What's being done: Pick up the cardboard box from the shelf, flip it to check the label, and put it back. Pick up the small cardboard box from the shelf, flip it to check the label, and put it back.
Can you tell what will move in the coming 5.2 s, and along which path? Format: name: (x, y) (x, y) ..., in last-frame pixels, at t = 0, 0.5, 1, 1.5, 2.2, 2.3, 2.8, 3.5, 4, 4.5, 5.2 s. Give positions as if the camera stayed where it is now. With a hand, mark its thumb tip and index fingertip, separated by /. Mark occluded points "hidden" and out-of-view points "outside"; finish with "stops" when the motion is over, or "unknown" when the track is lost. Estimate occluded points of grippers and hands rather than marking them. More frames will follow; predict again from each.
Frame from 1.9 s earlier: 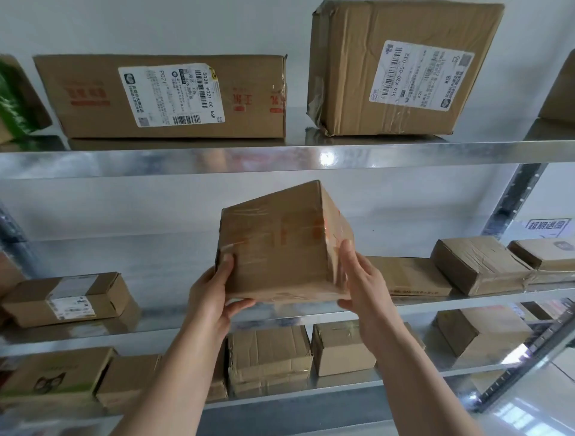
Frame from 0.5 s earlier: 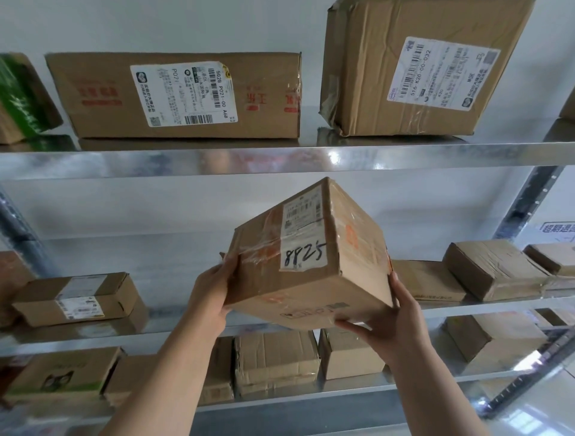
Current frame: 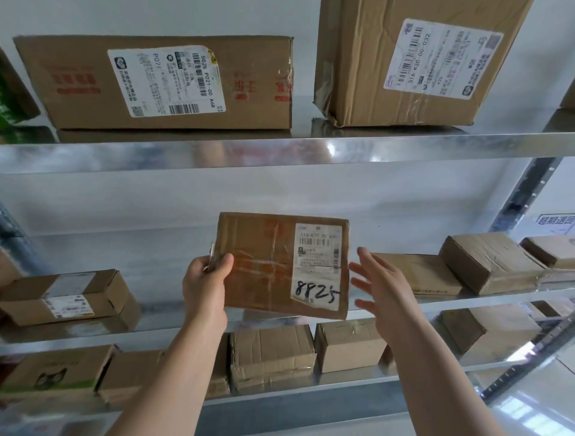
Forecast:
large cardboard box marked 8825: (283, 265) (295, 265) (302, 260) (297, 256) stops
small flat cardboard box: (420, 273) (420, 273) (420, 273) (420, 273) (420, 273) (420, 273) (422, 270) (446, 246) (471, 243) (510, 228) (493, 240)
left hand: (230, 252)/(224, 258) (251, 269)/(244, 264) (254, 258)/(248, 268) (282, 239)/(286, 223) (388, 249)/(370, 244) (389, 250)/(368, 249) (387, 266)/(371, 272) (406, 260)/(391, 263) (435, 256)/(417, 240) (491, 253)/(474, 228) (462, 259)/(484, 228)
right hand: (359, 247)/(357, 250) (358, 240)/(346, 265) (352, 262)/(344, 263) (382, 273)/(383, 263) (453, 273)/(455, 267) (457, 270)/(459, 264) (455, 273)/(453, 277) (500, 255)/(492, 249) (497, 260)/(502, 255) (492, 237)/(484, 222) (513, 226)/(507, 217)

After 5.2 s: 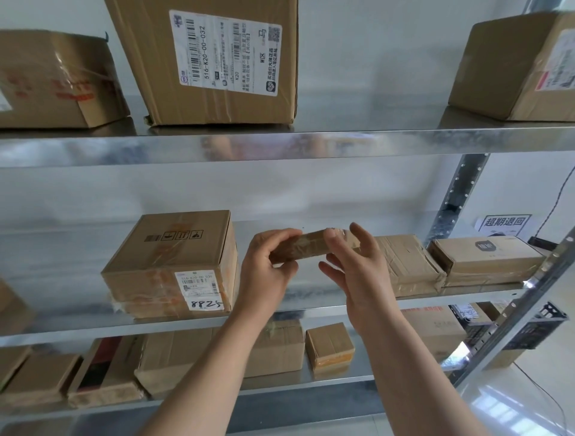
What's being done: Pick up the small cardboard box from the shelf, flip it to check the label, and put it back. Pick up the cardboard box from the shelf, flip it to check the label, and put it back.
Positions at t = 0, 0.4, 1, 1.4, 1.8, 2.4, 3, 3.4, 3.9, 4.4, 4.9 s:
small flat cardboard box: (313, 245) (323, 238) (320, 232) (319, 234) (310, 237) (320, 248) (312, 253) (303, 259) (301, 266) (306, 265) (306, 265)
left hand: (295, 264)/(305, 231) (294, 251)/(284, 207) (254, 236)/(251, 234) (238, 211)/(267, 230) (245, 216)/(255, 230) (272, 238)/(265, 219) (275, 259)/(266, 228) (268, 269)/(258, 247) (264, 267)/(251, 251) (271, 258)/(253, 242) (312, 247)/(300, 219)
right hand: (326, 230)/(347, 219) (348, 227)/(348, 220) (376, 235)/(359, 241) (375, 246)/(349, 243) (384, 239)/(356, 257) (371, 258)/(360, 241) (354, 268)/(346, 251) (339, 270)/(336, 257) (338, 275)/(333, 257) (336, 270)/(346, 252) (378, 272)/(384, 254)

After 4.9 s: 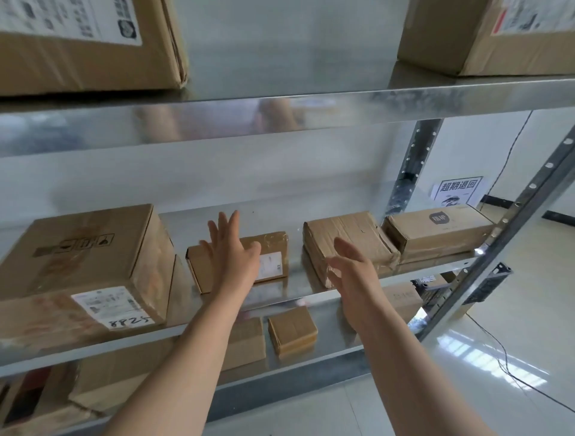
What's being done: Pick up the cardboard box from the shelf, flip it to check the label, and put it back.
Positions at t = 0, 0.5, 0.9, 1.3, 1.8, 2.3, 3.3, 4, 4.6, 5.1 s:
wrinkled cardboard box with blue-marked label: (350, 245) (368, 240) (364, 240) (377, 221) (381, 208) (385, 214) (416, 207) (399, 212) (378, 227) (372, 236)
left hand: (251, 242)/(235, 208) (330, 241)/(308, 226) (333, 258)/(321, 259) (334, 232)/(325, 231) (353, 231)/(327, 226) (383, 243)/(333, 221) (374, 232)/(386, 218) (330, 223)/(314, 212) (338, 216)/(317, 211) (337, 240)/(321, 225)
right hand: (326, 264)/(333, 240) (398, 249)/(395, 223) (394, 263)/(387, 245) (405, 248)/(399, 233) (408, 239)/(410, 227) (396, 233)/(395, 218) (430, 210)/(412, 208) (449, 211)/(426, 211) (428, 228)/(415, 226) (411, 215)/(399, 222)

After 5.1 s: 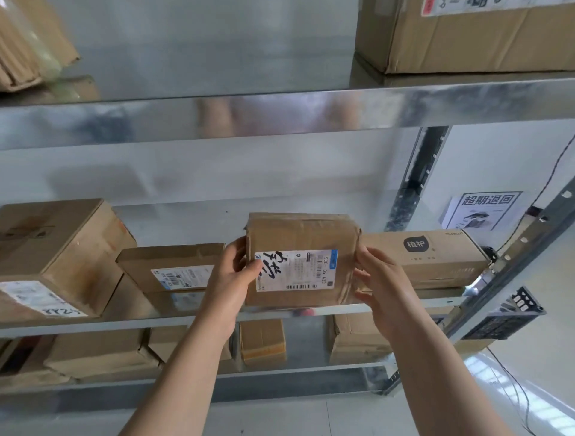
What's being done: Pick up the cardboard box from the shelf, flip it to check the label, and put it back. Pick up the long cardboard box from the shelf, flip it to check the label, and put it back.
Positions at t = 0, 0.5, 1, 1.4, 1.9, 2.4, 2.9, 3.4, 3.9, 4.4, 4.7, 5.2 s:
wrinkled cardboard box with blue-marked label: (302, 261) (294, 250) (290, 253) stops
long cardboard box with black logo: (424, 257) (424, 257) (424, 257) (424, 257) (425, 260) (416, 260) (435, 269) (455, 260) (459, 249) (468, 240) (482, 249) (504, 249)
left hand: (262, 260)/(253, 240) (265, 271)/(261, 253) (234, 270)/(234, 265) (302, 265)/(310, 262) (368, 260)/(345, 255) (359, 265)/(345, 266) (356, 257)/(357, 269) (360, 256)/(372, 248) (404, 236)/(400, 236) (454, 234)/(414, 218) (498, 243)/(455, 224) (484, 243)/(499, 227)
right hand: (355, 242)/(344, 247) (341, 242)/(334, 248) (358, 252)/(344, 257) (418, 271)/(403, 270) (480, 251)/(483, 244) (463, 252)/(454, 250) (501, 256)/(500, 226) (521, 252)/(543, 218) (505, 246)/(528, 218) (494, 229)/(475, 219) (533, 220)/(476, 216) (558, 222)/(520, 217)

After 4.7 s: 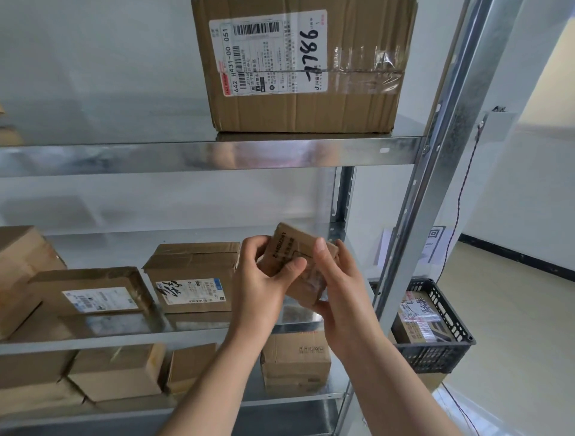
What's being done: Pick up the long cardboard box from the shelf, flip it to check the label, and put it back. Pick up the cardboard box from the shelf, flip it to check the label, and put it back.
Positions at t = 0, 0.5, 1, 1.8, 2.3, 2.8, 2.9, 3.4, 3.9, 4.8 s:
long cardboard box with black logo: (298, 264) (326, 266) (332, 268) (310, 258) (298, 256) (300, 259) (301, 265) (308, 274) (308, 278) (312, 281)
left hand: (309, 259)/(281, 244) (307, 261)/(317, 248) (264, 251)/(260, 239) (243, 235)/(242, 238) (219, 221)/(227, 244) (227, 237)/(233, 258) (228, 246)/(236, 255) (255, 256)/(253, 274) (270, 268)/(261, 280) (246, 356)/(246, 358)
right hand: (309, 239)/(317, 240) (357, 243)/(355, 241) (383, 250)/(367, 257) (395, 245)/(349, 254) (380, 250)/(354, 247) (368, 265)/(357, 264) (365, 274)/(357, 266) (352, 266)/(348, 276) (343, 276)/(347, 281) (300, 370)/(301, 357)

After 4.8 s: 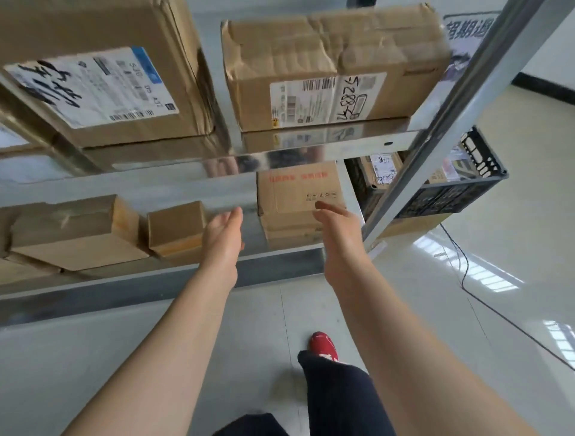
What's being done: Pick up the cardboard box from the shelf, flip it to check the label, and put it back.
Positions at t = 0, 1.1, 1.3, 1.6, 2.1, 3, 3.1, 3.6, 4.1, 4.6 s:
cardboard box with red slogan: (299, 200) (297, 219) (287, 221) (279, 230) (281, 235) (276, 243) (277, 244) (276, 238) (272, 229) (261, 228)
left hand: (237, 206)/(237, 209) (259, 216)/(259, 207) (251, 228)/(250, 217) (248, 236)/(243, 227) (234, 232)/(241, 229) (239, 271)/(224, 222) (238, 273)/(220, 217) (236, 254)/(232, 224) (238, 249)/(237, 230) (235, 254)/(229, 229)
right hand: (314, 216)/(313, 201) (313, 234)/(338, 212) (312, 238)/(326, 220) (314, 235)/(314, 235) (313, 233)/(319, 226) (317, 234)/(316, 229) (317, 232)/(314, 231) (318, 228)/(315, 226) (314, 226)/(311, 222) (301, 228)/(297, 217)

